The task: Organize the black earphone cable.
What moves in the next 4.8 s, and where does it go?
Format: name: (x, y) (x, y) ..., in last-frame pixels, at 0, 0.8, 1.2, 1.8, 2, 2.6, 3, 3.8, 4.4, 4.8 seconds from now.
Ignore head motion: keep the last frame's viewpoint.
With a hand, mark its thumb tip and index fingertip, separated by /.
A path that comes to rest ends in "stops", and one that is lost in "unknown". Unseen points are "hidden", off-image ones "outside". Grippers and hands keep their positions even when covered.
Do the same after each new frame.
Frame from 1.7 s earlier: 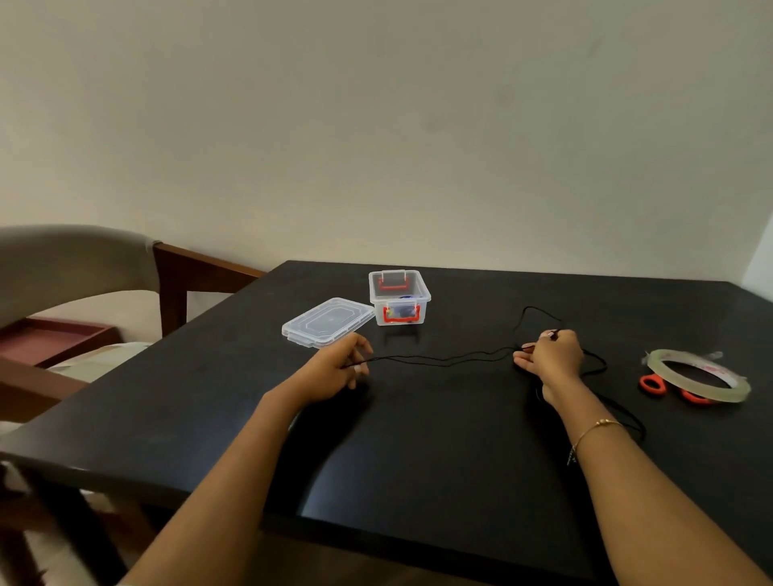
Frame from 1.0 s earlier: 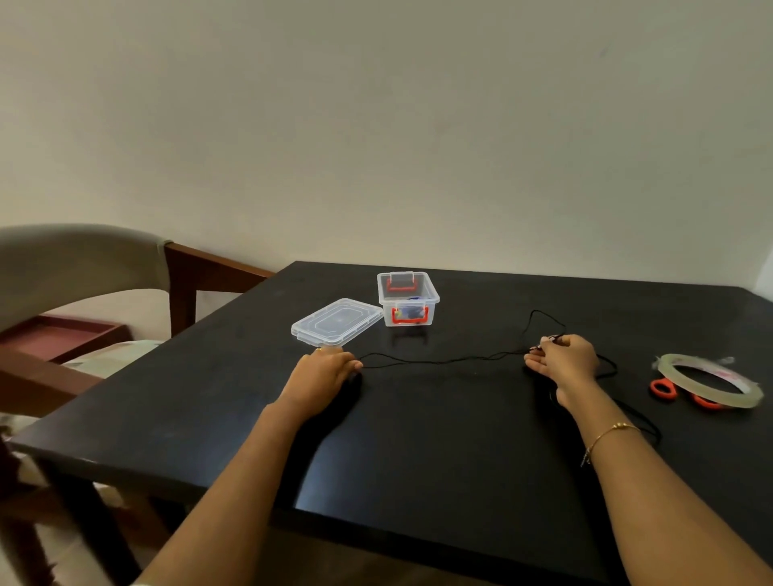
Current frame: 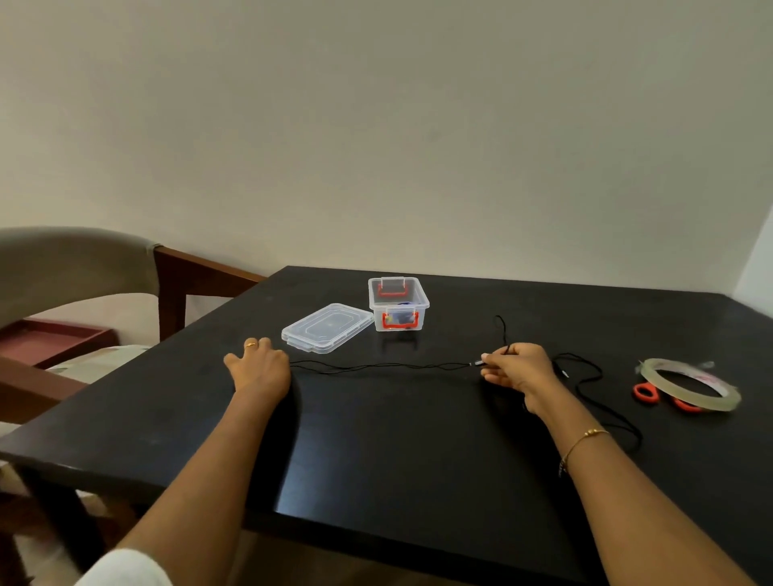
black earphone cable: (465, 365) (476, 344) (451, 330) (419, 358) (421, 357) (377, 357) (335, 355) (329, 395) stops
left hand: (280, 360)/(280, 361) (473, 351)/(480, 332) (415, 335)/(422, 327) (376, 346)/(383, 344) (393, 341)/(400, 321) (448, 355)/(440, 358) (393, 344)/(382, 344) (438, 339)/(426, 351) (456, 330)/(458, 292) (493, 331)/(507, 329)
right hand: (485, 357)/(488, 358) (469, 341)/(469, 349) (511, 313)/(505, 311) (541, 329)/(532, 348) (533, 325)/(520, 346) (536, 321)/(518, 341) (545, 326)/(535, 344) (530, 325)/(529, 336) (502, 316)/(486, 346) (499, 311)/(496, 351)

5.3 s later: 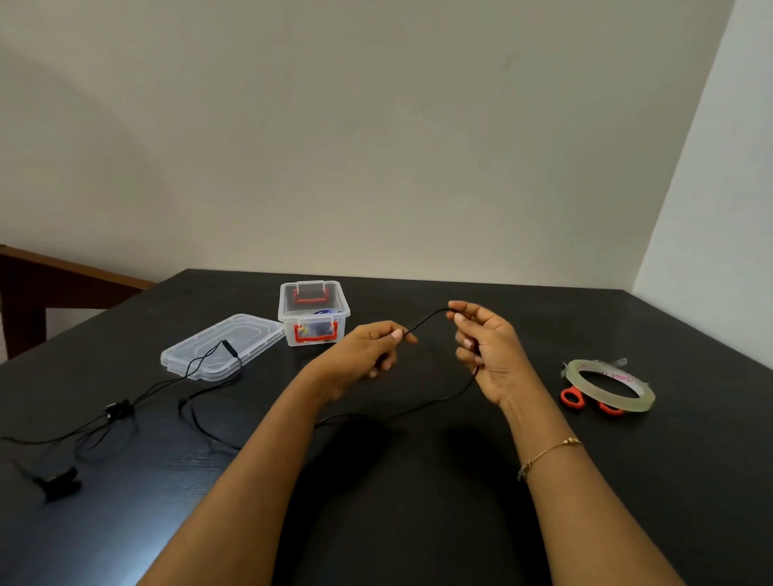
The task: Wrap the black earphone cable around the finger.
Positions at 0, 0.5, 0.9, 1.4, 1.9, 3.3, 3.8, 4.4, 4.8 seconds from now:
black earphone cable: (211, 435) (217, 434) (209, 444) (249, 392) (256, 401) (340, 417) (382, 423) (358, 343) (404, 392)
left hand: (399, 329)/(417, 345) (394, 295)/(400, 304) (352, 283)/(371, 291) (422, 322)/(414, 356) (349, 281)/(361, 279) (363, 285)/(373, 300) (427, 322)/(412, 356) (344, 282)/(360, 290) (421, 337)/(415, 363)
right hand: (456, 319)/(447, 307) (414, 328)/(406, 342) (373, 351)/(365, 347) (446, 307)/(444, 303) (377, 353)/(367, 349) (378, 359)/(361, 362) (445, 320)/(433, 307) (373, 357)/(361, 363) (426, 323)/(408, 323)

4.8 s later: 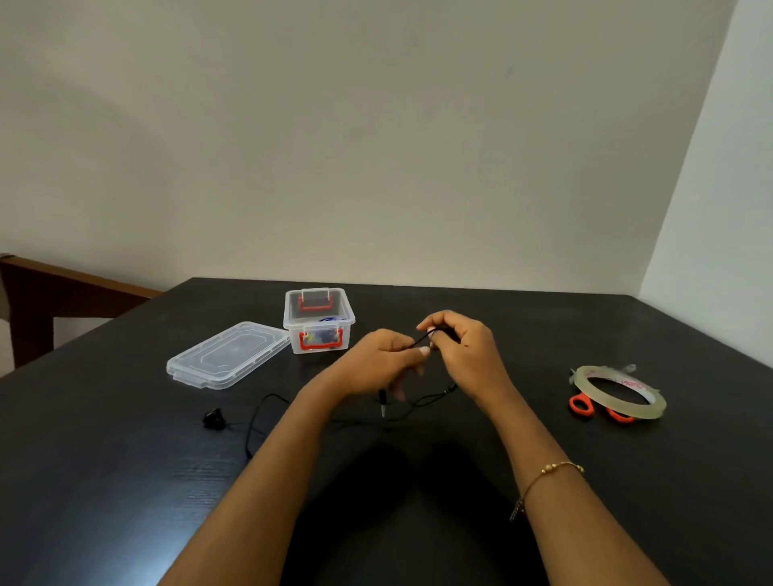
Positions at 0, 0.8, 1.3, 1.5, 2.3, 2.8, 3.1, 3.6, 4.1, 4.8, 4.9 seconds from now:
black earphone cable: (411, 399) (369, 346) (399, 346) (384, 376) (328, 303) (363, 339) (392, 367) (364, 324) (411, 353) (409, 379) (410, 376)
left hand: (427, 343)/(422, 370) (351, 283)/(373, 290) (400, 336)/(394, 350) (412, 339)/(405, 359) (298, 268)/(309, 272) (363, 303)/(373, 317) (416, 337)/(414, 364) (353, 284)/(371, 291) (407, 309)/(406, 352) (439, 363)/(438, 376) (432, 374)/(439, 370)
right hand: (432, 329)/(415, 329) (375, 361)/(369, 367) (407, 333)/(396, 324) (416, 334)/(399, 329) (410, 344)/(393, 325) (395, 342)/(385, 337) (426, 322)/(412, 320) (376, 370)/(368, 369) (390, 362)/(393, 347) (545, 367)/(555, 352) (553, 383)/(570, 371)

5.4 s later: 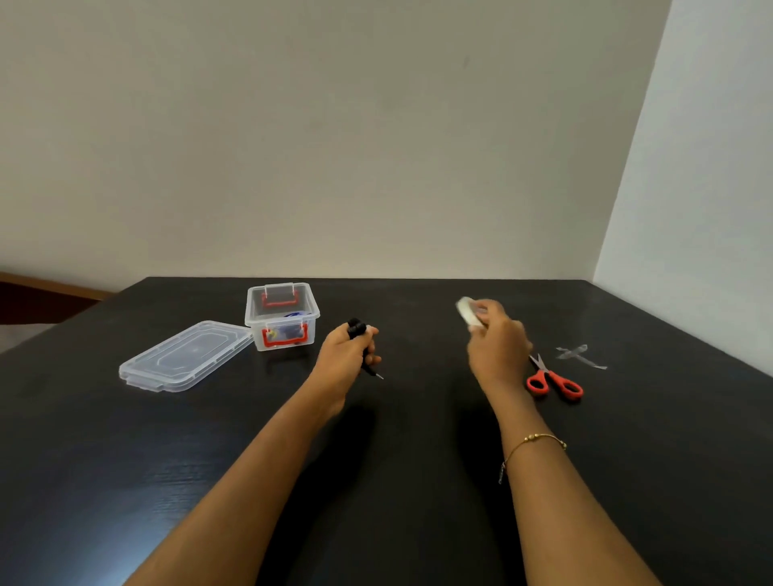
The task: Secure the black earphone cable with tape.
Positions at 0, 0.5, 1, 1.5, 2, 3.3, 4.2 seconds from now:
black earphone cable: (360, 341) (351, 330) (360, 333) (360, 335) (367, 358) (430, 340) (402, 306)
roll of clear tape: (476, 318) (378, 344) (375, 346) (381, 344) (396, 352) (335, 372) (364, 373)
orange-handled scissors: (547, 376) (547, 376) (547, 376) (547, 376) (547, 376) (547, 376) (506, 361)
left hand: (368, 327)/(381, 329) (359, 322)/(373, 322) (370, 332)/(381, 333) (388, 342)/(386, 330) (381, 381)/(384, 360) (435, 360)/(429, 337) (423, 315)/(412, 303)
right hand: (479, 326)/(479, 301) (377, 337)/(379, 310) (379, 327)/(379, 316) (389, 315)/(391, 309) (455, 291)/(450, 295) (435, 369)/(437, 359) (504, 366)/(502, 355)

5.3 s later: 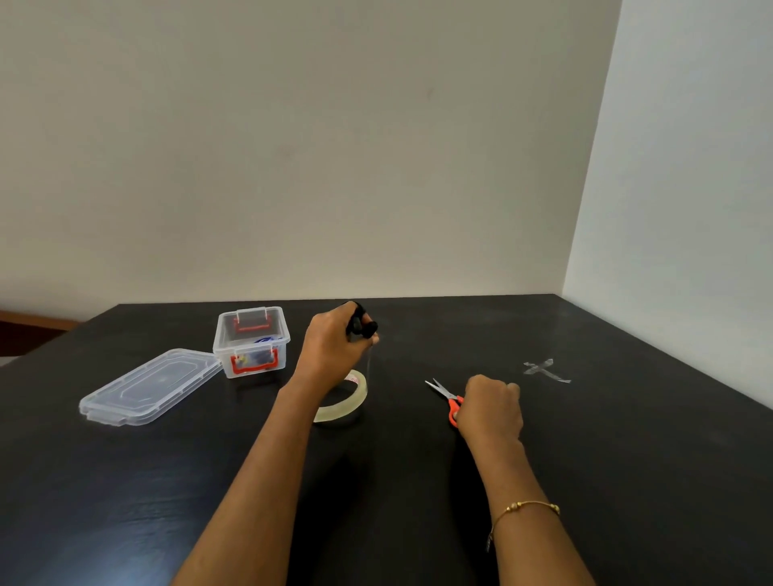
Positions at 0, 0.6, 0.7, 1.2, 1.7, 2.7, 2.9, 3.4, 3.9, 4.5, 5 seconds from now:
black earphone cable: (361, 324) (350, 317) (345, 315) (342, 310) (371, 320) (348, 331) (382, 356) (383, 360) (384, 359) (384, 361) (392, 359)
roll of clear tape: (335, 396) (335, 390) (332, 389) (332, 386) (341, 391) (382, 402) (382, 402) (382, 402) (382, 402) (382, 402) (393, 401)
orange-handled scissors: (453, 401) (431, 371) (428, 365) (395, 394) (386, 398) (421, 399) (430, 390) (471, 392) (454, 394) (435, 408) (435, 408)
left hand: (375, 331)/(366, 317) (366, 323)/(354, 311) (362, 320)/(349, 308) (365, 315)/(350, 306) (390, 329)/(380, 318) (358, 336)/(347, 323) (385, 367)/(385, 349) (383, 375)/(384, 355) (384, 379)/(384, 357) (386, 376)/(386, 356) (393, 382)/(398, 359)
right hand: (458, 403)/(469, 386) (428, 393)/(431, 380) (423, 383)/(426, 370) (374, 411)/(396, 379) (368, 410)/(386, 387) (411, 403)/(431, 403) (421, 400)/(437, 407) (475, 393)/(480, 393) (490, 379)/(492, 369) (415, 406)/(414, 398) (429, 386)/(430, 395)

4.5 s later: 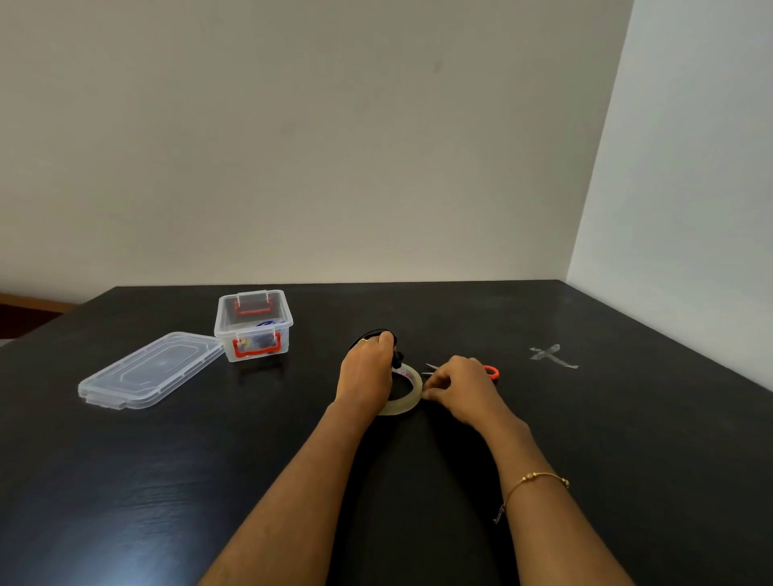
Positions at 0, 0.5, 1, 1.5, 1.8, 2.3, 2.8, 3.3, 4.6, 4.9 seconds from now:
black earphone cable: (390, 346) (398, 344) (400, 336) (391, 332) (362, 316) (393, 330) (401, 334) (399, 344) (322, 346) (319, 342)
roll of clear tape: (390, 388) (400, 385) (404, 375) (393, 375) (399, 367) (560, 365) stops
short strip of clear tape: hidden hidden hidden hidden (376, 319) (413, 321) (423, 327) (416, 336) (342, 338) (348, 339)
left hand: (392, 361)/(391, 341) (399, 366)/(404, 343) (413, 346)/(407, 329) (403, 344)/(396, 323) (373, 320)/(367, 310) (410, 322)/(412, 314) (418, 330)/(421, 322) (416, 335)/(425, 331) (342, 337)/(345, 330) (343, 336)/(341, 324)
right hand: (421, 391)/(420, 383) (436, 371)/(437, 380) (429, 362)/(429, 372) (410, 366)/(414, 359) (431, 348)/(429, 344) (557, 364)/(564, 362) (509, 337)/(527, 325) (420, 337)/(406, 329) (345, 340)/(340, 341) (358, 335)/(349, 335)

